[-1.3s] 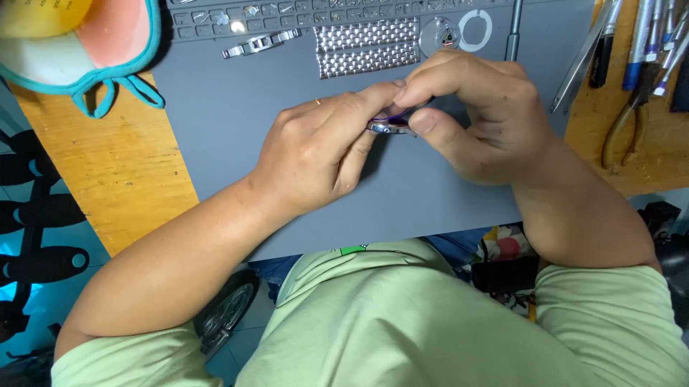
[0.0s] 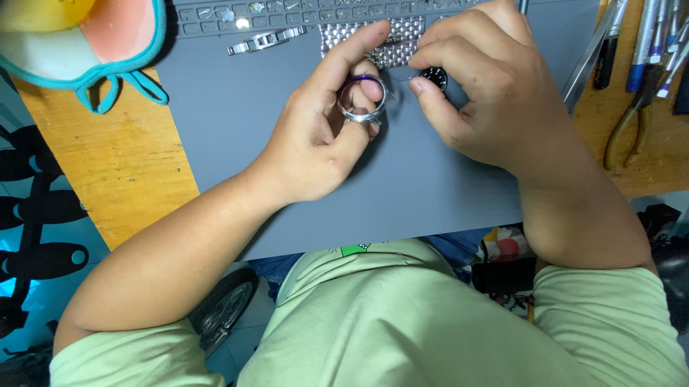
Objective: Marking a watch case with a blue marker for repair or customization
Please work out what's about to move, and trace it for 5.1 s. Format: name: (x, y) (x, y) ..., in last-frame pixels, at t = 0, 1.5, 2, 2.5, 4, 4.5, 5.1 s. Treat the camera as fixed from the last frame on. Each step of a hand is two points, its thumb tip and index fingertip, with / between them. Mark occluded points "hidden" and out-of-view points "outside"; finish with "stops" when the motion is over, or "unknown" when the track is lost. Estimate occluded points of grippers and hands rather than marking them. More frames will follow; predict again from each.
silver watch case with purple rim: (363, 98) (400, 127) (418, 145) (429, 149) (406, 102) (404, 84) (409, 90)
blue and silver marker: (644, 34) (644, 34) (644, 34) (644, 34) outside outside outside
blue marker cap: (635, 77) (635, 77) (635, 77) hidden (551, 47) (629, 1) outside
left hand: (361, 117)/(382, 31) (405, 151)/(441, 109) (409, 155)/(432, 138) (415, 155)/(434, 139) (376, 88)/(400, 85) (369, 69)/(387, 71) (386, 111)/(405, 50)

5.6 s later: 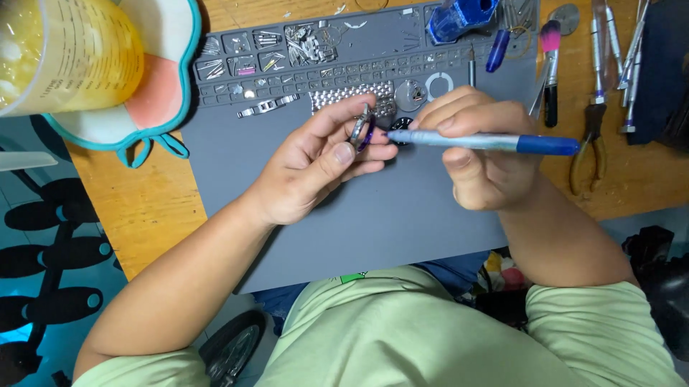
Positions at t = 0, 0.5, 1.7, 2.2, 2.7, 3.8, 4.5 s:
silver watch case with purple rim: (363, 129) (373, 147) (375, 154) stops
blue and silver marker: (481, 141) (482, 138) (464, 155) (458, 155) (454, 158) (459, 157) (460, 154)
left hand: (350, 153)/(368, 101) (370, 180)/(378, 117) (379, 182)/(379, 124) (379, 181)/(379, 125) (378, 179)/(380, 127) (380, 179)/(386, 140) (378, 173)/(387, 143)
right hand: (454, 150)/(450, 130) (457, 158)/(445, 133) (429, 164)/(428, 143) (426, 162)/(423, 144) stops

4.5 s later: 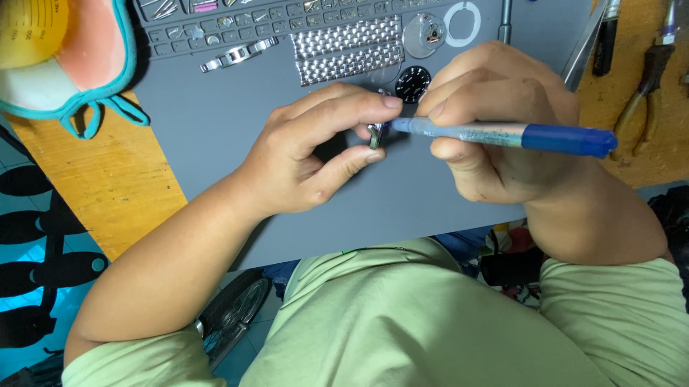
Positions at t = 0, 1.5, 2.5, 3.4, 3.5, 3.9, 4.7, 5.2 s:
blue and silver marker: (502, 134) (509, 110) (521, 69) (520, 91) (516, 87) (513, 76) (522, 71) (523, 81)
left hand: (380, 149)/(391, 110) (376, 145)/(398, 115) (380, 147)/(390, 112) (380, 155)/(386, 99) (376, 161)/(383, 96) (376, 162)/(382, 93) (370, 161)/(386, 78) (361, 166)/(388, 86)
right hand: (442, 140)/(443, 115) (442, 128)/(439, 105) (466, 104)/(450, 73) (464, 120)/(452, 91) (464, 122)/(456, 87) (465, 112)/(453, 83) (479, 102)/(465, 75) (479, 117)/(464, 94)

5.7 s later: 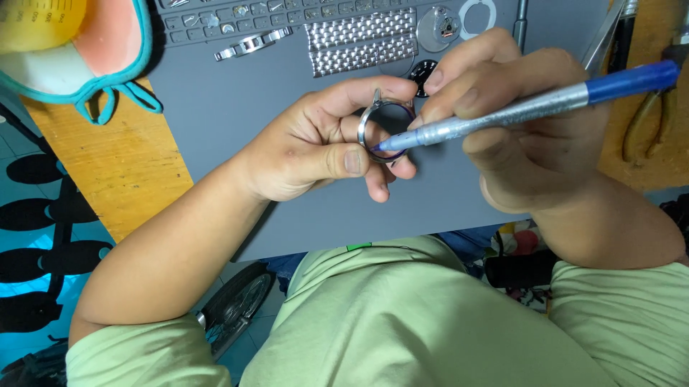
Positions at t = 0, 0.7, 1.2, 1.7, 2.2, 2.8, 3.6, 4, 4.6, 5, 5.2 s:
silver watch case with purple rim: (386, 129) (385, 119) (382, 118) (376, 90) (380, 92) (381, 93) (379, 92) (375, 100) (369, 115) (370, 122) (377, 129)
blue and silver marker: (527, 110) (512, 136) (496, 155) (479, 136) (490, 130) (492, 129) (537, 131) (530, 108) (488, 78) (482, 95) (498, 113)
left hand: (364, 162)/(406, 87) (361, 150)/(401, 77) (360, 148)/(400, 74) (362, 123)/(387, 49) (378, 124)/(391, 51) (380, 125)/(391, 53) (383, 134)/(385, 51) (392, 136)/(376, 58) (385, 134)/(377, 84) (383, 135)/(376, 91) (376, 143)/(396, 107)
right hand: (479, 134)/(477, 106) (466, 137)/(470, 115) (456, 156)/(456, 138) (451, 126)/(444, 103) (445, 126)/(447, 93) (441, 123)/(439, 90) (496, 135)/(516, 101) (504, 120)/(508, 87) (466, 95)/(460, 67) (457, 121)/(453, 82) (467, 132)/(463, 100)

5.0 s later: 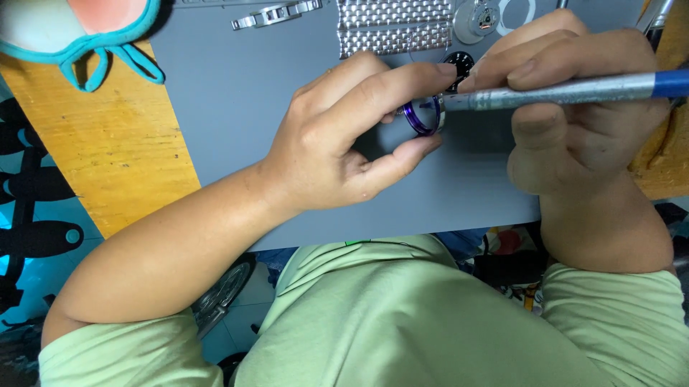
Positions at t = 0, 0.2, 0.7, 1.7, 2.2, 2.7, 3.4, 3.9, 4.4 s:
silver watch case with purple rim: (424, 113) (437, 121) (443, 116) (443, 114) (443, 115) (444, 114) (441, 112) (436, 108) (435, 108)
blue and silver marker: (565, 92) (586, 114) (621, 129) (603, 135) (603, 130) (601, 135) (599, 136) (592, 133) (578, 134)
left hand: (435, 129)/(439, 78) (435, 137)/(461, 99) (441, 141)/(456, 100) (443, 142)/(455, 85) (444, 139)/(459, 85) (443, 137)/(462, 92) (442, 141)/(454, 81) (437, 142)/(443, 72) (439, 143)/(447, 68)
right hand: (534, 119)/(527, 76) (547, 133)/(540, 96) (540, 137)/(548, 100) (532, 132)/(526, 107) (527, 127)/(526, 101) (524, 131)/(526, 99) (528, 132)/(524, 100) (524, 126)/(517, 99) (514, 129)/(507, 97)

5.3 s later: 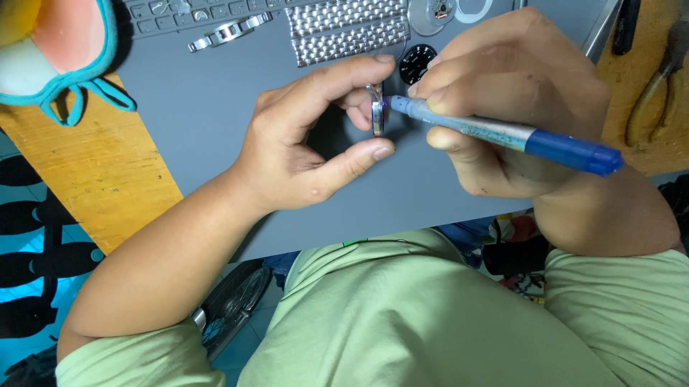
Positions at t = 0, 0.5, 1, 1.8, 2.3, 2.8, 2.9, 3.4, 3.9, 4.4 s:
silver watch case with purple rim: (378, 109) (379, 105) (378, 100) (373, 95) (373, 95) (372, 94) (371, 94) (373, 97) (373, 103) (369, 93)
blue and silver marker: (505, 132) (506, 130) (509, 124) (503, 122) (499, 125) (495, 127) (496, 127) (495, 130) (529, 128) (539, 105)
left hand: (390, 142)/(378, 65) (388, 144)/(379, 60) (389, 146)/(379, 50) (384, 135)/(378, 53) (382, 136)/(376, 57) (380, 137)/(376, 59) (379, 138)/(375, 59) (378, 140)/(374, 68) (372, 142)/(389, 77) (364, 131)/(389, 79)
right hand: (439, 132)/(430, 102) (446, 126)/(437, 94) (445, 123)/(439, 89) (444, 120)/(440, 88) (439, 123)/(432, 93) (434, 129)/(432, 96) (436, 126)/(433, 96) (436, 132)/(429, 102) (458, 139)/(451, 92) (474, 120)/(477, 75)

